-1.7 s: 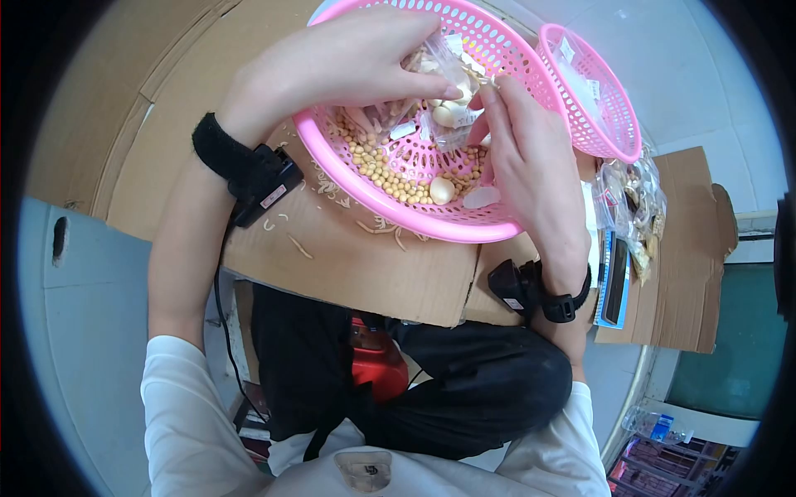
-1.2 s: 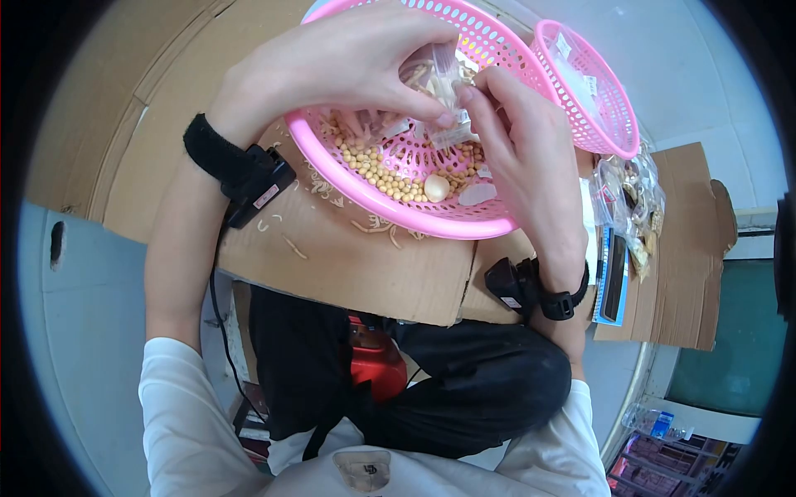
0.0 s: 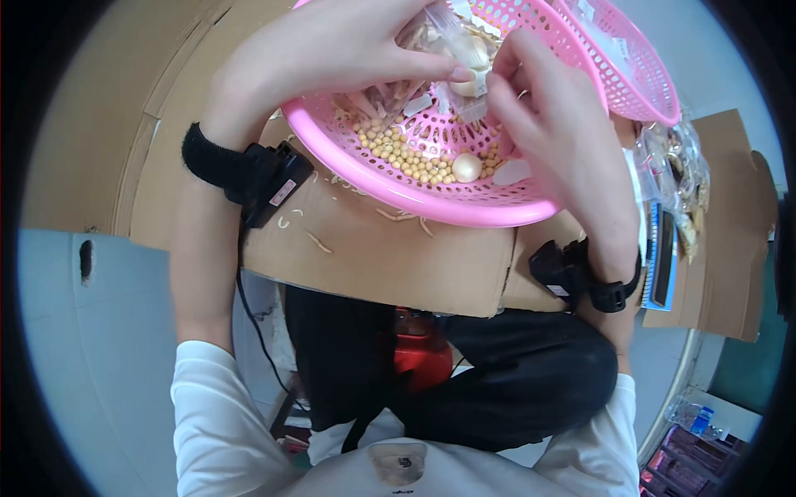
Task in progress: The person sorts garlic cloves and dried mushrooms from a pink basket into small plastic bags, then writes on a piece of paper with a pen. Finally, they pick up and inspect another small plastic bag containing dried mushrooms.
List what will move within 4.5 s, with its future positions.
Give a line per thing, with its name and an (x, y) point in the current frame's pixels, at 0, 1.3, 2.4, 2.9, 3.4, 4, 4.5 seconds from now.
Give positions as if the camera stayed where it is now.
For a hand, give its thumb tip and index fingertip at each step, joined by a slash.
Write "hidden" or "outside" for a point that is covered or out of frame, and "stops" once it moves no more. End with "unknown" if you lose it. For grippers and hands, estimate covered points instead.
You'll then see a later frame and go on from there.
small clear zip bag of dried mushrooms: (404, 68) (433, 70) (410, 67) (402, 57) (415, 59) (425, 70) (405, 69)
left hand: (467, 73)/(412, 42) (474, 123)/(485, 59) (463, 77)/(405, 51) (464, 49)/(409, 32) (453, 66)/(436, 24) (464, 103)/(487, 54) (473, 64)/(452, 34)
right hand: (493, 79)/(504, 81) (488, 71)/(481, 44) (475, 179)/(476, 181) (476, 128)/(476, 123) (505, 42)/(501, 36) (475, 72)/(468, 59) (467, 102)/(492, 108)

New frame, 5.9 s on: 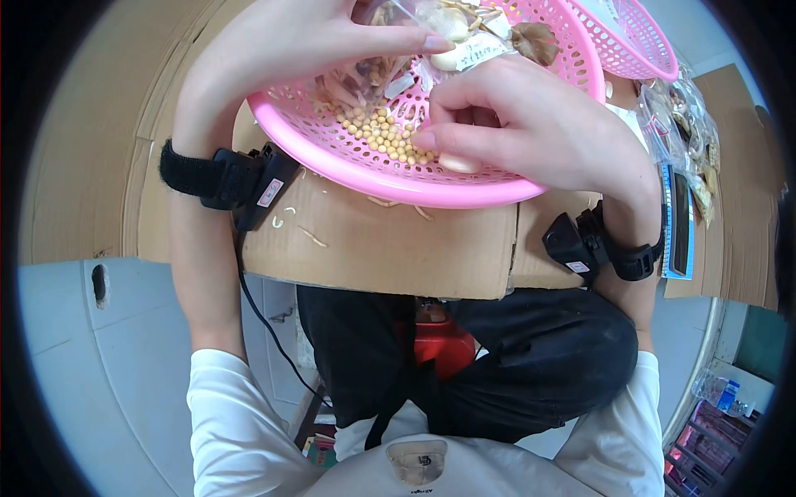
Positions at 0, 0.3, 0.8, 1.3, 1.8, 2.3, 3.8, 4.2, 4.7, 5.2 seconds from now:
small clear zip bag of dried mushrooms: (371, 60) (374, 59) (372, 61) (391, 42) (367, 27) outside (557, 165) stops
white sheet of notebook paper: (631, 128) (631, 128) (631, 128) (631, 128) (631, 128) (631, 128) (631, 128) (631, 128) (631, 128) (654, 233)
left hand: (430, 42)/(384, 22) (435, 43)/(390, 22) (420, 36)/(383, 17) (444, 23)/outside outside outside (585, 296)/(616, 262) (595, 287)/(631, 255) (583, 292)/(626, 266) (604, 289)/(633, 253)
right hand: (434, 144)/(463, 142) (433, 167)/(462, 161) (454, 103)/(445, 92) (470, 144)/(453, 134) (421, 39)/(464, 50) outside (667, 200)/(674, 203) (674, 218)/(685, 232) (661, 260)/(656, 263) (653, 241)/(648, 253)

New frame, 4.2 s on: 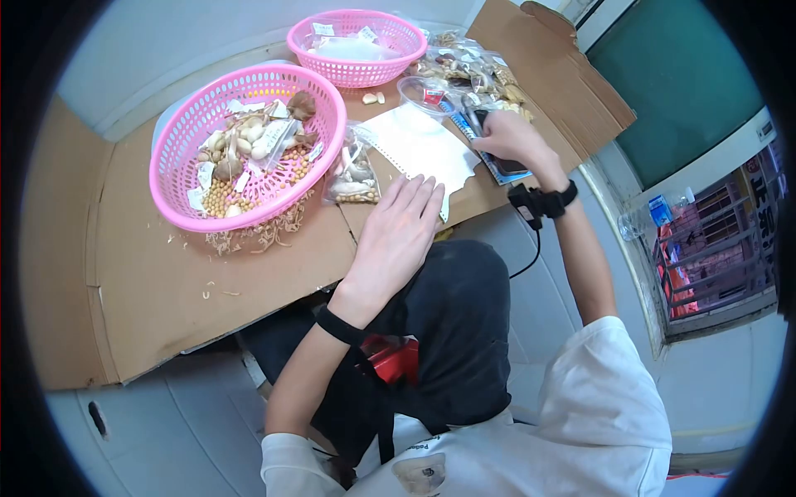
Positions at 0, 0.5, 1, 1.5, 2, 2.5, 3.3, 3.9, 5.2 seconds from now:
clear pen with black grip: hidden (479, 148) (467, 144) (461, 137) (461, 141) (467, 143) (458, 147) (483, 158) (489, 143)
small white paper label: hidden hidden hidden hidden hidden hidden (459, 177) (464, 175) (436, 160)
left hand: (432, 222)/(438, 183) (422, 230)/(434, 191) (437, 218)/(440, 181) (471, 217)/(459, 159) (470, 211)/(458, 155) (468, 213)/(455, 157) (453, 220)/(450, 167) (453, 219)/(450, 168) (437, 218)/(439, 170)
right hand: (477, 141)/(496, 142) (488, 174)/(492, 180) (470, 167)/(475, 178) (465, 163)/(469, 175) (465, 162)/(467, 169) (466, 162)/(468, 168) (458, 174)/(469, 181) (464, 174)/(469, 181) (433, 136)/(436, 147)

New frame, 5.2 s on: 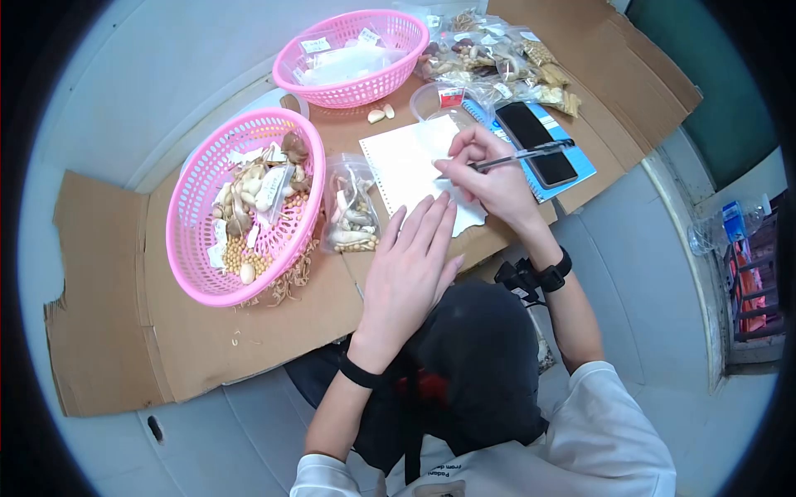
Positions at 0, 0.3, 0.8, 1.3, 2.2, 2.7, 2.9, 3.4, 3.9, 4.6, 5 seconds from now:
right hand: (439, 160)/(446, 171) (435, 170)/(458, 180) (433, 171)/(457, 182) (439, 166)/(460, 177) (441, 169)/(462, 179) (440, 172)/(461, 181) (440, 173)/(461, 182) (440, 172)/(462, 182) stops

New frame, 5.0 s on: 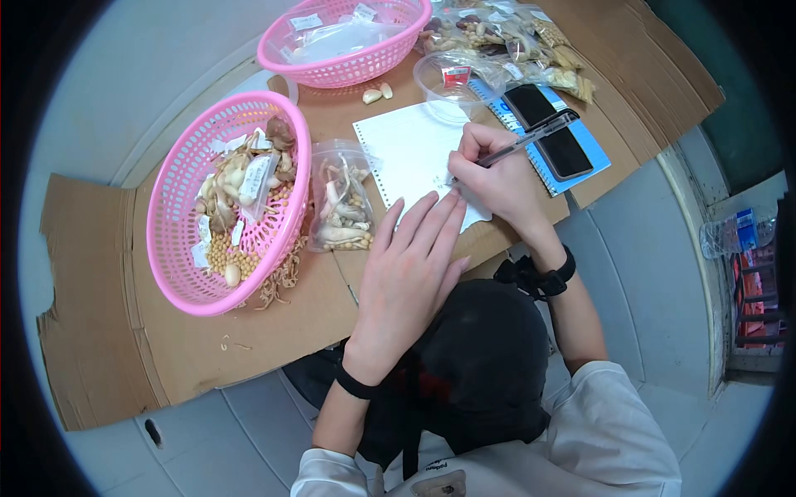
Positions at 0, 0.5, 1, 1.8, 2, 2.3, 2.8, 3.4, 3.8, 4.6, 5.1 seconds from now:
small clear zip bag of dried mushrooms: (341, 199) (341, 199) (341, 199) (341, 199) (341, 199) (341, 199) (341, 199) (341, 199) (341, 199) (325, 257) (390, 474)
clear pen with black grip: (515, 145) (518, 144) (518, 144) (544, 156) (592, 165) (541, 159) (497, 130) hidden hidden hidden (481, 254)
small white paper label: (447, 181) (447, 181) (446, 182) (445, 184) (445, 184) (446, 182) (447, 180) (448, 177) (358, 161) (333, 233) outside
right hand: (451, 159)/(474, 170) (453, 156)/(475, 167) (454, 156)/(477, 166) (503, 110)/(468, 144) (549, 114)/(515, 119) (561, 197)/(561, 223) (498, 163)/(530, 171) (442, 174)/(456, 172) (366, 159)/(373, 161) (335, 222)/(350, 228) outside

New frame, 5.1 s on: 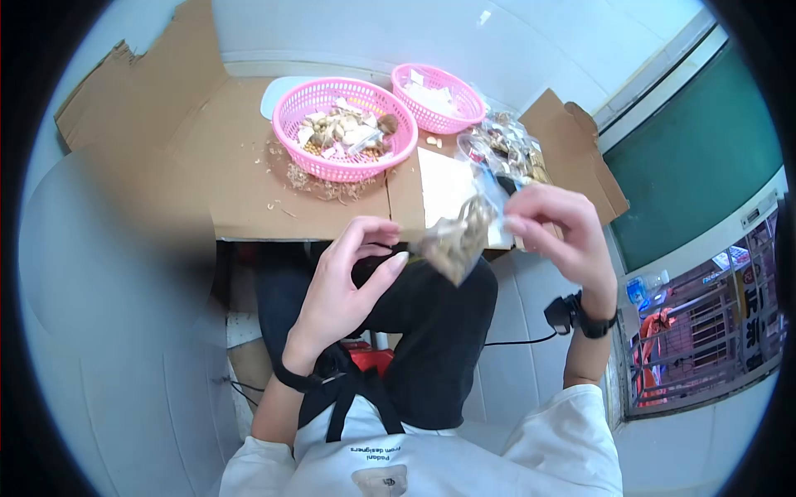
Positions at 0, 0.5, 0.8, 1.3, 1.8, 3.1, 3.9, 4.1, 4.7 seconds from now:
small clear zip bag of dried mushrooms: (458, 239) (388, 369) (385, 378) (395, 350) (393, 341) (389, 331) (389, 341) stops
small white paper label: (501, 229) (439, 357) (408, 349) (410, 326) (400, 321) (402, 311) (395, 320) stops
left hand: (400, 258)/(398, 236) (359, 334)/(427, 364) (380, 359)/(416, 359) (387, 324)/(419, 344) (389, 324)/(413, 336) (389, 309)/(400, 310) (391, 315)/(400, 320) (392, 316)/(401, 320) (385, 306)/(397, 309)
right hand: (507, 226)/(508, 225) (452, 346)/(451, 342) (423, 344)/(423, 338) (423, 321)/(424, 318) (410, 317)/(406, 313) (417, 320)/(419, 296) (407, 339)/(404, 319) (408, 337)/(405, 317) (402, 325)/(411, 322)

